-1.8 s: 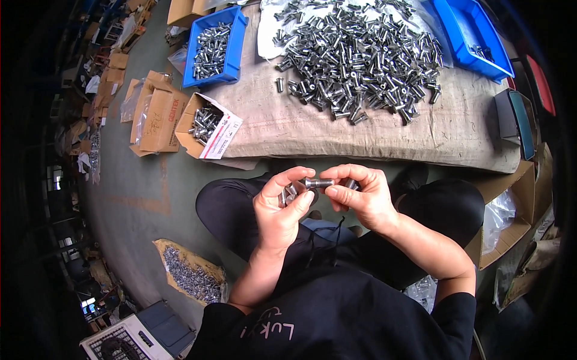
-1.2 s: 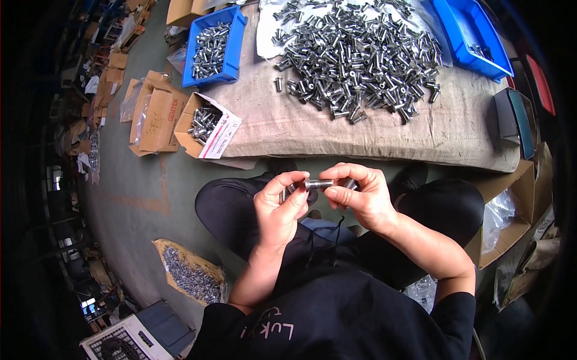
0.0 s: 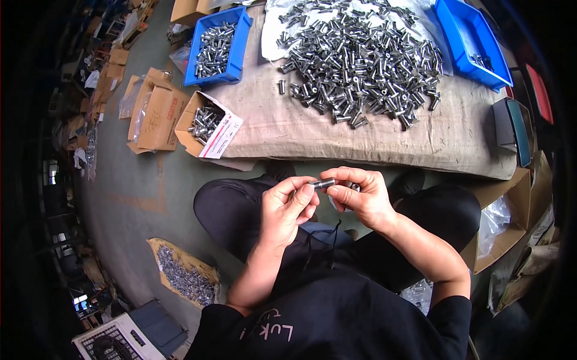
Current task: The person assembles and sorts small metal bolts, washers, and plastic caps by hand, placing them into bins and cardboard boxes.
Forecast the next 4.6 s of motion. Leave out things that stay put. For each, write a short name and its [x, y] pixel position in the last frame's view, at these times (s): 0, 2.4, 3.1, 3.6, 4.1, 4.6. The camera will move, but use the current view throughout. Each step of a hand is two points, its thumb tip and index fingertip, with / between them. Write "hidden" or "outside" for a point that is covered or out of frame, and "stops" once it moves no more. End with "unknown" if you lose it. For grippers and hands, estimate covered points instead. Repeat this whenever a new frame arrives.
handful of steel bolts: [325, 184] [307, 189] [325, 185] [326, 185] [351, 192] [336, 188]
left hand: [309, 186]/[315, 181] [303, 177]/[307, 164] [314, 189]/[314, 177] [317, 191]/[316, 177] [313, 194]/[311, 158] [317, 198]/[325, 162]
right hand: [331, 190]/[323, 178] [323, 199]/[325, 184] [329, 193]/[324, 178] [328, 193]/[323, 178] [347, 171]/[345, 177] [328, 190]/[322, 185]

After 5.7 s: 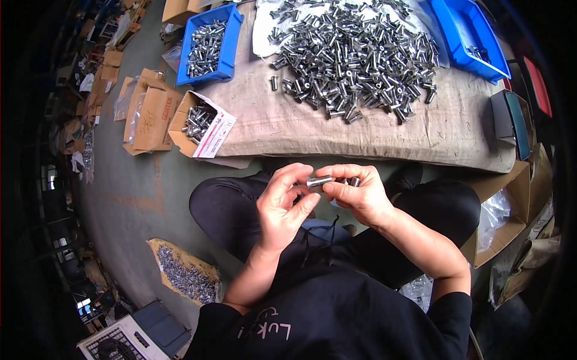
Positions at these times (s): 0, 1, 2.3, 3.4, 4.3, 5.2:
handful of steel bolts: [321, 183] [337, 182] hidden hidden hidden hidden
handful of steel bolts: hidden hidden hidden [284, 70] [304, 165] [281, 205]
left hand: [314, 190]/[308, 172] [337, 186]/[333, 176] [345, 98]/[332, 71] [272, 62]/[282, 57] [319, 164]/[315, 155] [270, 177]/[281, 186]
right hand: [325, 189]/[318, 174] [338, 187]/[340, 190] [352, 178]/[352, 165] [354, 173]/[350, 166] [315, 162]/[306, 143] [322, 185]/[312, 173]

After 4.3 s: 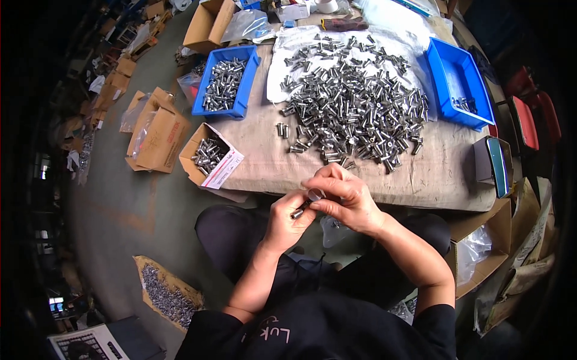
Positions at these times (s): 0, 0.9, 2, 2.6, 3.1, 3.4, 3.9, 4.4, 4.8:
handful of steel bolts: [304, 205] [283, 237] [281, 233] [292, 230] [297, 230] [301, 227] [297, 226] [298, 242] [295, 234]
left hand: [316, 205]/[313, 198] [276, 213]/[285, 221] [273, 205]/[286, 217] [276, 201]/[293, 208] [287, 206]/[297, 215] [295, 210]/[302, 214] [299, 218]/[299, 212] [297, 205]/[309, 212] [273, 200]/[291, 202]
right hand: [313, 204]/[308, 188] [317, 223]/[310, 212] [312, 230]/[303, 222] [304, 224]/[305, 216] [306, 227]/[306, 217] [309, 222]/[308, 215] [303, 234]/[298, 217] [338, 186]/[332, 191] [301, 241]/[298, 228]

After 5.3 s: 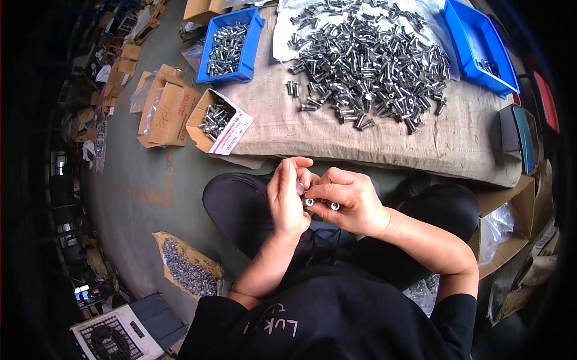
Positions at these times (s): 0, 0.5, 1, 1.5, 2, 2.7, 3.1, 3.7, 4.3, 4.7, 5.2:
handful of steel bolts: [309, 201] [304, 200] [280, 209] [274, 205] [261, 184] [280, 132] [302, 177] [319, 190] [317, 191] [316, 182] [344, 174]
left hand: [283, 160]/[307, 164] [289, 189]/[305, 185] [265, 184]/[287, 187] [261, 187]/[280, 184] [244, 156]/[260, 154] [280, 107]/[294, 111] [297, 136]/[331, 140] [313, 150]/[338, 171] [304, 161]/[326, 172] [304, 172]/[313, 171] [289, 166]/[309, 176]
right hand: [318, 208]/[310, 195] [314, 200]/[312, 190] [337, 190]/[325, 188] [331, 179]/[324, 181] [330, 173]/[325, 174] [339, 162]/[338, 163] [334, 154]/[332, 139] [329, 168]/[326, 155] [325, 177]/[322, 166] [327, 169]/[324, 165] [333, 180]/[331, 174]

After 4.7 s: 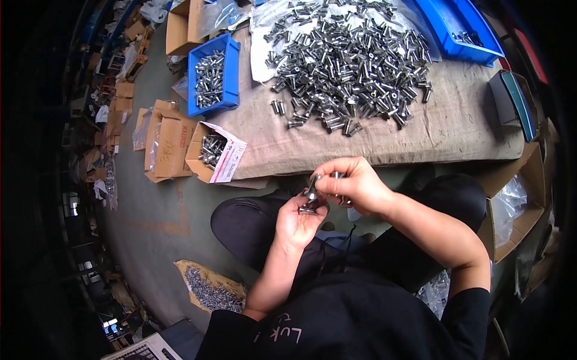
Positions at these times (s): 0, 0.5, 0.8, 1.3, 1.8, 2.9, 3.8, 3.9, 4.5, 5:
handful of steel bolts: [312, 196] [336, 185] [325, 196] [335, 181] [315, 198] [310, 205] [293, 198] stops
left hand: [302, 187]/[310, 185] [283, 186]/[303, 192] [291, 187]/[313, 191] [291, 189]/[306, 180] [300, 185]/[310, 174] [298, 187]/[313, 180] [307, 200]/[304, 180] stops
right hand: [318, 183]/[315, 180] [325, 194]/[322, 188] [315, 201]/[310, 192] [331, 162]/[331, 165] [320, 204]/[311, 190] [332, 171]/[323, 165] [325, 192]/[315, 181] stops

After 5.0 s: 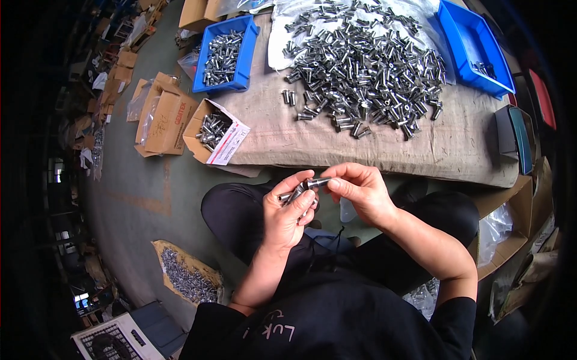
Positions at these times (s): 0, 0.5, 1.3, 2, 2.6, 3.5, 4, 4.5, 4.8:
left hand: [310, 192]/[310, 171] [304, 181]/[310, 170] [307, 190]/[307, 172] [310, 191]/[310, 171] [308, 195]/[308, 172] [303, 194]/[306, 173] [312, 194]/[306, 174] stops
right hand: [331, 185]/[325, 176] [321, 196]/[325, 195] [328, 190]/[328, 178] [331, 188]/[325, 175] [327, 201]/[326, 176] [324, 199]/[329, 182] [327, 196]/[330, 186] stops

